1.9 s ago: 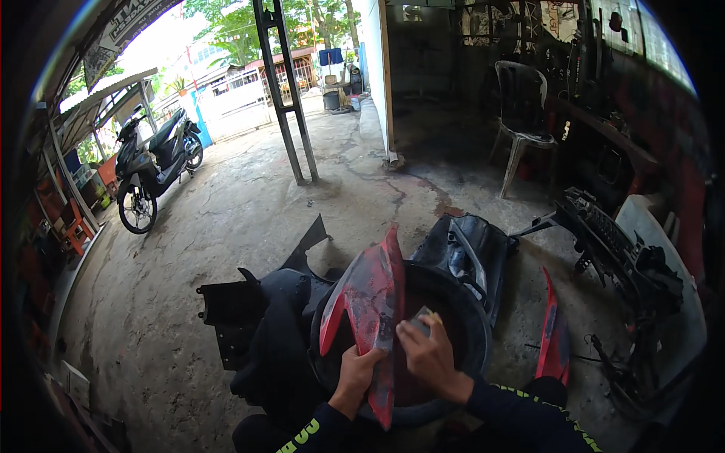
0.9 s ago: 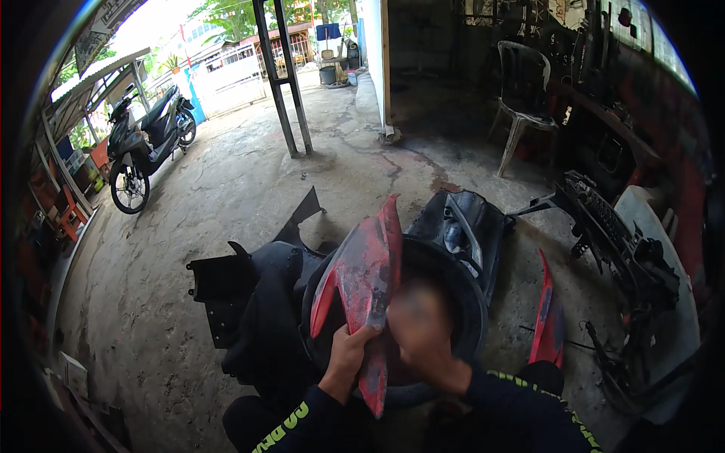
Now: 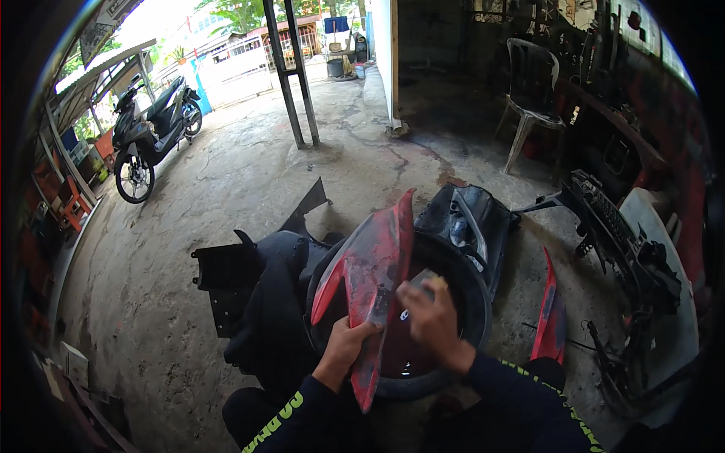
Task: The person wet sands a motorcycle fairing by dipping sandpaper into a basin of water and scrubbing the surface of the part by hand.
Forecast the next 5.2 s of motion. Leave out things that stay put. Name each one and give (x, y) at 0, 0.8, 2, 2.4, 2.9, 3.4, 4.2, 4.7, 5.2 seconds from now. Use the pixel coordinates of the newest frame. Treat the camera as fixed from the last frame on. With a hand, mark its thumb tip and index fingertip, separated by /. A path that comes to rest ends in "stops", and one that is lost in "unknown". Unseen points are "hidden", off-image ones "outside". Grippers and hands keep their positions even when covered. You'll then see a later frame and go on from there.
red motorcycle fairing with worn paint: (372, 281) (376, 273) (373, 259) (367, 250) (362, 250) (363, 268) (360, 289) stops
folded piece of sandpaper: (423, 283) (407, 279) (405, 305) (397, 325) (392, 331) (413, 278) (415, 289) (415, 293) (413, 295)
left hand: (380, 320)/(380, 319) (371, 324)/(368, 322) (381, 316)/(368, 308) (379, 309)/(366, 298) (371, 309)/(362, 294) (370, 328)/(357, 304) (342, 342)/(359, 300) (344, 343)/(360, 297) (348, 342)/(363, 298)
right hand: (416, 306)/(405, 287) (412, 286)/(406, 280) (411, 313)/(400, 263) (404, 332)/(388, 285) (400, 339)/(379, 298) (419, 304)/(405, 283) (404, 327)/(385, 308) (405, 328)/(387, 312) (407, 324)/(393, 308)

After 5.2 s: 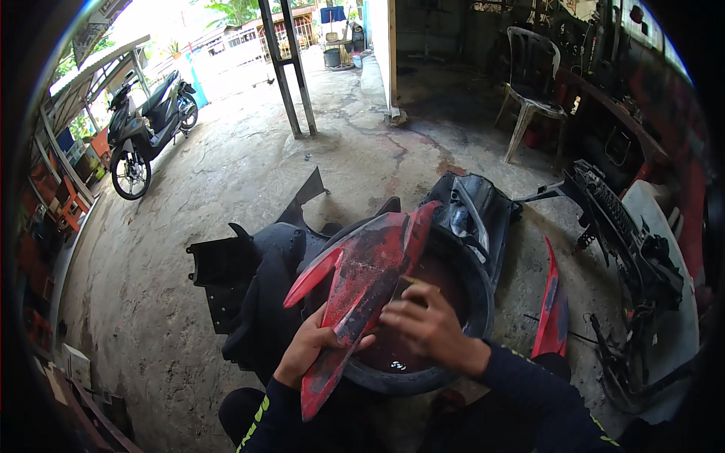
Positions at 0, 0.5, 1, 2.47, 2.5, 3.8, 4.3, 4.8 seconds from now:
folded piece of sandpaper: (412, 289) (413, 291) (411, 294) (409, 292) (420, 279) (432, 268) stops
right hand: (406, 319)/(391, 304) (404, 322)/(391, 310) (404, 324)/(389, 312) (403, 323)/(390, 311) (407, 313)/(395, 301) (413, 308)/(401, 294) (415, 301)/(405, 288) (420, 293)/(408, 280)

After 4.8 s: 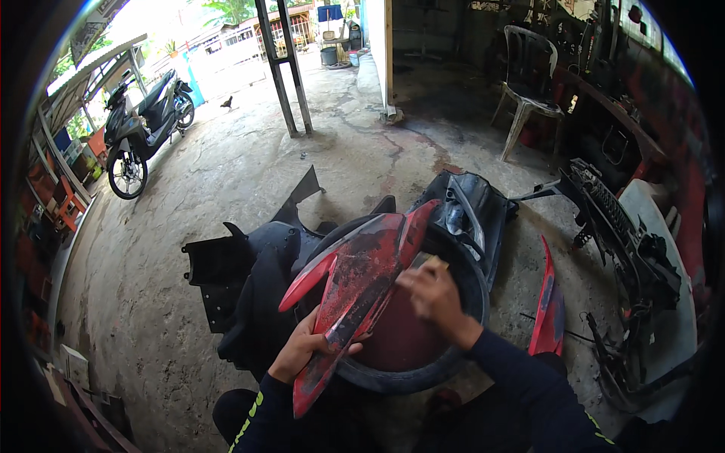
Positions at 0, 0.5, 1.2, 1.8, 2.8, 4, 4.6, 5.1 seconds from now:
red motorcycle fairing with worn paint: (359, 283) (357, 284) (356, 284) (359, 285) (365, 294) (371, 294) (370, 295) (365, 296)
folded piece of sandpaper: (426, 264) (427, 283) (407, 297) (434, 275) (417, 264) (399, 278) (411, 265) (418, 261)
left hand: (333, 347)/(345, 298) (330, 349)/(342, 297) (329, 348)/(341, 296) (328, 341)/(342, 308) (346, 358)/(352, 336) (344, 350)/(356, 338) (348, 351)/(356, 335) (346, 356)/(350, 336)
right hand: (412, 292)/(400, 279) (431, 282)/(426, 276) (414, 297)/(405, 255) (414, 292)/(404, 264) (399, 297)/(380, 276) (390, 305)/(368, 281) (393, 304)/(372, 283) (404, 297)/(385, 273)

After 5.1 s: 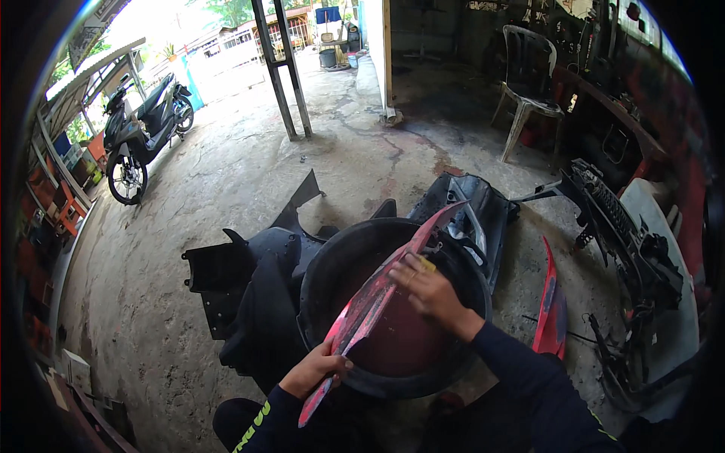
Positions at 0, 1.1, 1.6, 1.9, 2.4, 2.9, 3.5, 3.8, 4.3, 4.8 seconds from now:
red motorcycle fairing with worn paint: (367, 302) (370, 293) (366, 291) (366, 291) (361, 293) (357, 290) (360, 284) (357, 281) (360, 283) (367, 283)
folded piece of sandpaper: (420, 266) (429, 260) (423, 272) (431, 262) (421, 270) (421, 270) (422, 268) (413, 275) (409, 275) (434, 254)
left hand: (348, 363)/(353, 342) (350, 362)/(349, 327) (347, 363)/(338, 312) (345, 365)/(337, 314) (340, 365)/(328, 313) (335, 354)/(306, 312) (365, 351)/(335, 295) (356, 330)/(349, 282) (354, 329)/(357, 285) (353, 328)/(357, 286)
right hand: (407, 302)/(387, 279) (410, 294)/(398, 267) (414, 299)/(396, 273) (412, 295)/(399, 270) (406, 286)/(398, 265) (408, 289)/(401, 266) (409, 291)/(399, 266) (403, 296)/(394, 272) (398, 299)/(388, 280) (406, 279)/(402, 261)

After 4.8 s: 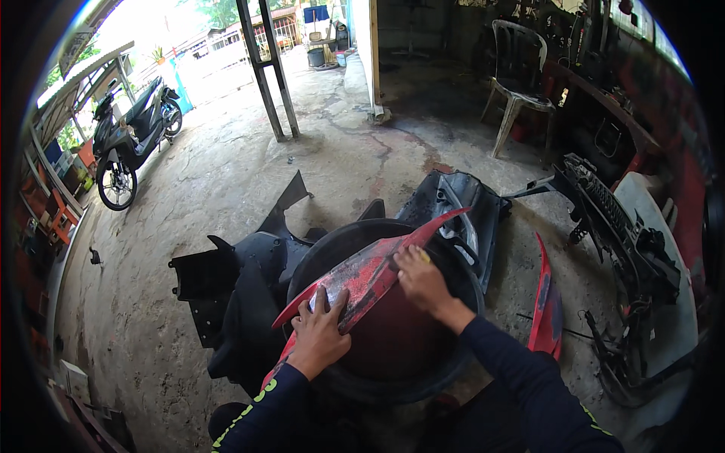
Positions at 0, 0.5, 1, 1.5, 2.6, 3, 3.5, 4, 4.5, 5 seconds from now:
folded piece of sandpaper: (419, 256) (408, 265) (387, 290) (391, 280) (408, 267) (388, 291) (385, 300) (405, 274) (430, 254) (432, 253)
right hand: (392, 282)/(386, 263) (389, 282)/(383, 262) (379, 299)/(372, 282) (382, 302)/(371, 285) (390, 293)/(381, 276) (383, 303)/(374, 284) (383, 309)/(372, 292) (386, 299)/(378, 282) (407, 278)/(398, 261) (412, 276)/(408, 258)

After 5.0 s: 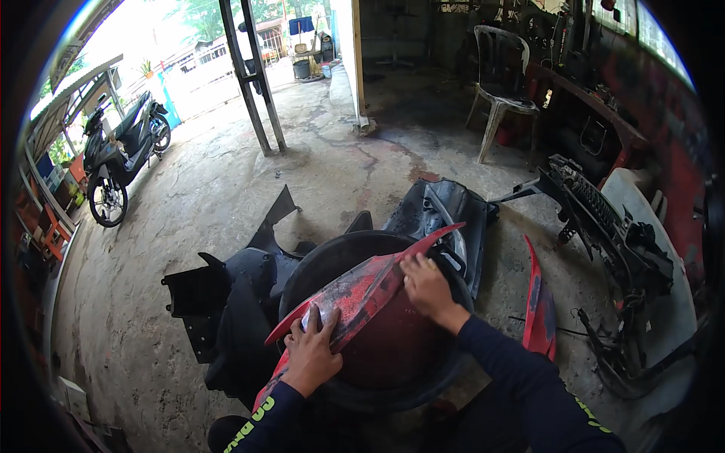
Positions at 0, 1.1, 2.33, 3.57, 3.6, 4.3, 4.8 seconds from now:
folded piece of sandpaper: (421, 263) (419, 261) (384, 302) (377, 304) (386, 291) (417, 272) (415, 269)
right hand: (402, 286)/(398, 269) (396, 284)/(389, 267) (375, 325)/(365, 307) (380, 318)/(368, 299) (385, 308)/(374, 289) (396, 298)/(393, 281) (396, 295)/(397, 275)

